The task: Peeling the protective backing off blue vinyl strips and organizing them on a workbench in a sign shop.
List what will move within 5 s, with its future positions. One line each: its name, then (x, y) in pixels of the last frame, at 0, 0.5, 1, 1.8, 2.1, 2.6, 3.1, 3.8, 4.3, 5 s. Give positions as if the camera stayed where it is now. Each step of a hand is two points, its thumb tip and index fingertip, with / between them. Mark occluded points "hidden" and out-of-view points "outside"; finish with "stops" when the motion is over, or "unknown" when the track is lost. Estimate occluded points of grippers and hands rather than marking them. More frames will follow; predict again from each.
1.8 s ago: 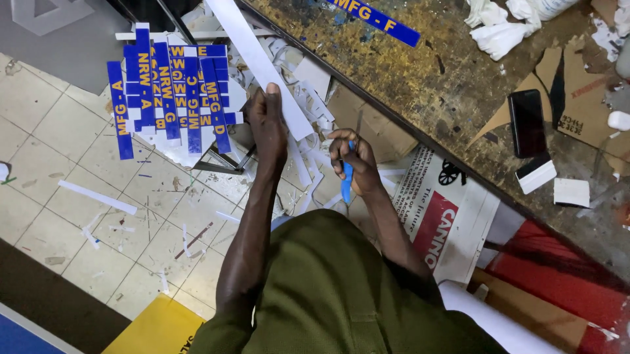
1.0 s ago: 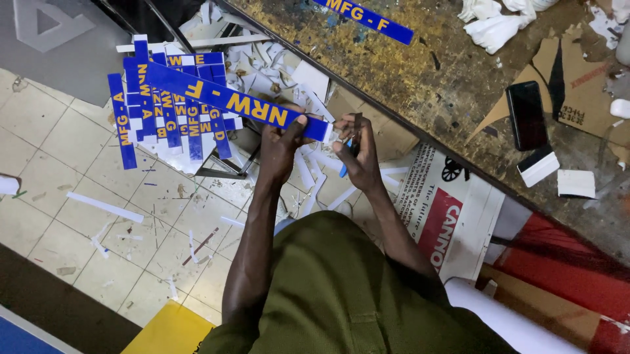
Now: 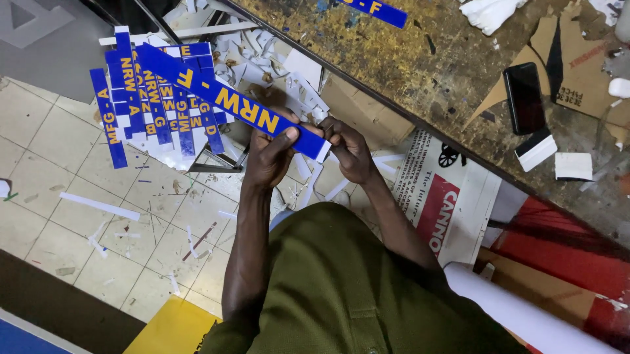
blue NRW - F strip: (233, 102) (240, 103) (239, 104) (235, 107) (244, 109) (242, 105) (246, 103) (240, 99) (233, 103) (287, 105)
blue-handled knife: (330, 149) hidden hidden (328, 150) (329, 149) (327, 149) (330, 148) (330, 160) (380, 138) (375, 139)
left hand: (297, 129)/(299, 117) (298, 128)/(299, 117) (297, 129)/(299, 118) (295, 126)/(299, 114) (295, 123)/(299, 111) (294, 120)/(298, 109) (299, 116)/(302, 105) (292, 98)/(293, 88) (293, 98)/(292, 88) (337, 108)/(348, 93)
right hand: (335, 135)/(328, 146) (335, 135)/(327, 147) (333, 137)/(329, 149) (335, 131)/(326, 140) (334, 127)/(326, 138) (334, 124)/(324, 137) (339, 120)/(327, 130) (333, 143)/(326, 151) (359, 123)/(361, 106) (361, 114)/(360, 125)

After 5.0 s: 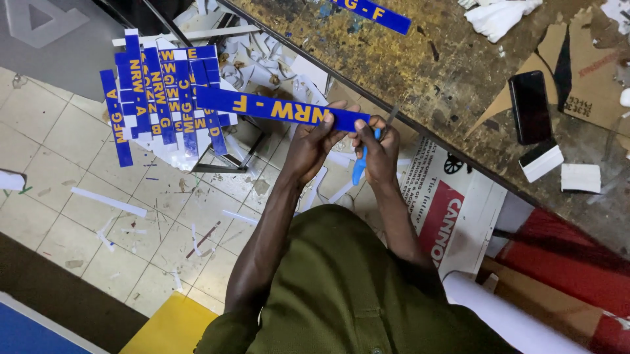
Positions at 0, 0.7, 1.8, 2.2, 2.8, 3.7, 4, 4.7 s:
blue NRW - F strip: (283, 110) (311, 110) (247, 130) (227, 123) (253, 119) (266, 107) (263, 114) (253, 126)
blue-handled knife: (371, 146) (388, 145) (317, 158) (291, 152) (281, 125) (338, 139) (338, 140) (321, 150)
left hand: (333, 115)/(344, 99) (223, 103)/(237, 91) (165, 113)/(174, 107) (146, 130)/(162, 122) (265, 160)/(270, 145) (217, 90)/(220, 80) (160, 93)/(171, 82) (245, 123)/(247, 122)
right hand: (358, 121)/(357, 131) (384, 113)/(382, 124) (309, 132)/(307, 142) (288, 125)/(292, 134) (252, 92)/(259, 89) (319, 116)/(321, 120) (315, 119)/(318, 121) (301, 130)/(304, 135)

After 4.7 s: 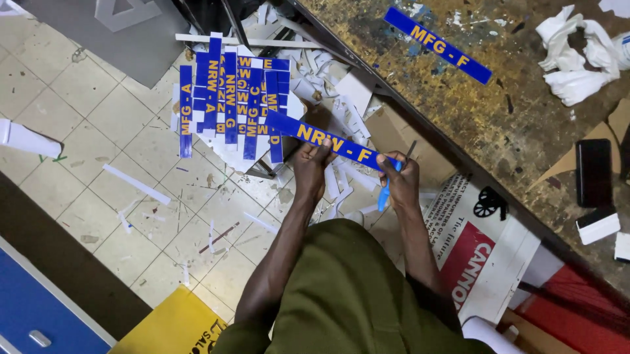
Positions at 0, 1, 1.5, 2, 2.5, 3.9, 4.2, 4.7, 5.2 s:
blue NRW - F strip: (333, 144) (303, 152) (303, 156) (307, 157) (303, 151) (414, 153) (440, 126) (420, 66) (426, 59)
blue-handled knife: (394, 177) (371, 177) (371, 183) (374, 182) (381, 179) (471, 187) (484, 174) (465, 133) (466, 132)
left hand: (328, 139)/(327, 138) (204, 139)/(228, 128) (273, 138)/(275, 132) (205, 136)/(222, 134) (270, 141)/(285, 127) (387, 151)/(395, 137) (400, 111)/(407, 105) (373, 28)/(365, 27) (384, 22)/(384, 13)
right hand: (379, 155)/(378, 160) (353, 158)/(355, 160) (355, 164)/(355, 166) (360, 161)/(359, 165) (369, 161)/(368, 154) (485, 151)/(482, 157) (506, 142)/(504, 149) (477, 99)/(474, 103) (473, 95)/(473, 101)

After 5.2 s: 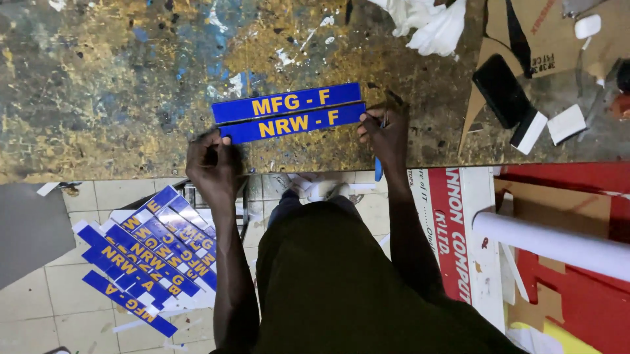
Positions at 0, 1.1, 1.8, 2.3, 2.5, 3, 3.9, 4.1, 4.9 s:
blue MFG - D strip: (185, 236) (185, 236) (185, 236) (206, 242) (209, 245) (239, 263) (383, 275) (371, 277) (357, 250)
blue-handled knife: (380, 152) (362, 191) (304, 232) (247, 249) (251, 255) (292, 263) (400, 221) (387, 214) (371, 212)
left hand: (226, 137)/(218, 132) (371, 218)/(357, 193) (255, 262)/(256, 259) (229, 267)/(224, 266) (225, 266)/(221, 262) (201, 270)/(202, 261) (398, 245)/(400, 259) (383, 242)/(388, 257) (364, 217)/(375, 226)
right hand: (361, 114)/(365, 113) (341, 173)/(342, 177) (287, 247)/(296, 243) (234, 265)/(238, 253) (237, 271)/(238, 262) (285, 285)/(280, 269) (413, 206)/(391, 213) (402, 199)/(384, 207) (385, 200)/(368, 211)

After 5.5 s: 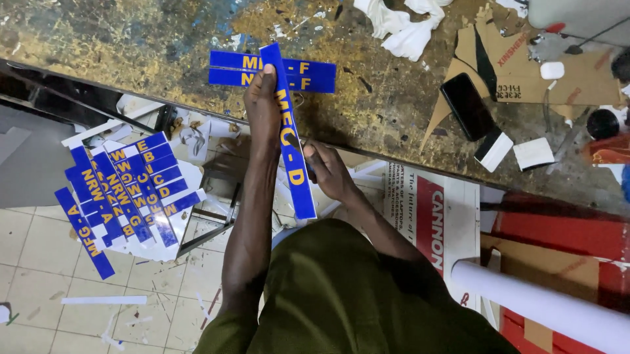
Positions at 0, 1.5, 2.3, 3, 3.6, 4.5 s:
blue MFG - D strip: (288, 132) (239, 150) (251, 148) (262, 175) (269, 185) (283, 165)
blue-handled knife: (308, 162) (306, 186) (302, 198) (293, 125) (305, 116) (293, 130)
left hand: (269, 67)/(277, 90) (210, 100)/(215, 125) (217, 109)/(243, 89) (263, 113)/(269, 123) (278, 112)/(285, 121) (273, 105)/(282, 114)
right hand: (305, 144)/(301, 167) (281, 182)/(279, 169) (282, 200)/(285, 199) (298, 114)/(285, 110) (315, 113)/(298, 105) (300, 119)/(281, 125)

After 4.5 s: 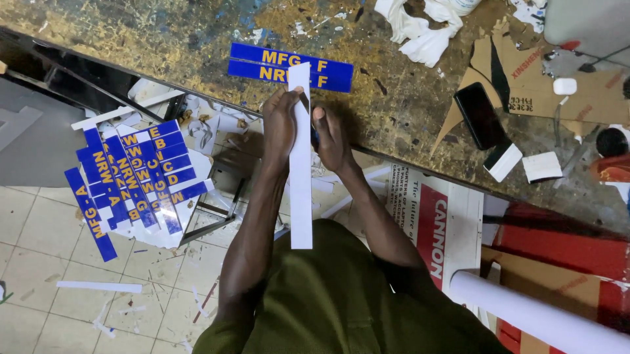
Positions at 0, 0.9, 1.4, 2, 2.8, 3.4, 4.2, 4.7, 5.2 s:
blue MFG - D strip: (300, 155) (247, 124) (257, 137) (269, 130) (242, 138) (258, 121) (240, 117) (247, 112) (276, 130)
blue-handled knife: (311, 123) (303, 200) (301, 165) (309, 151) (311, 169) (284, 145) (292, 184) (304, 167) (289, 100)
left hand: (295, 96)/(304, 105) (207, 86)/(215, 88) (231, 89)/(230, 107) (270, 123)/(275, 132) (234, 124)/(246, 134) (252, 108)/(265, 120) (227, 98)/(239, 105) (238, 97)/(248, 94) (271, 110)/(283, 117)
right hand: (320, 112)/(300, 118) (303, 188)/(306, 207) (276, 159)/(275, 139) (293, 135)/(287, 140) (295, 156)/(289, 146) (277, 124)/(265, 139) (289, 169)/(298, 182) (305, 145)/(288, 158) (288, 72)/(270, 84)

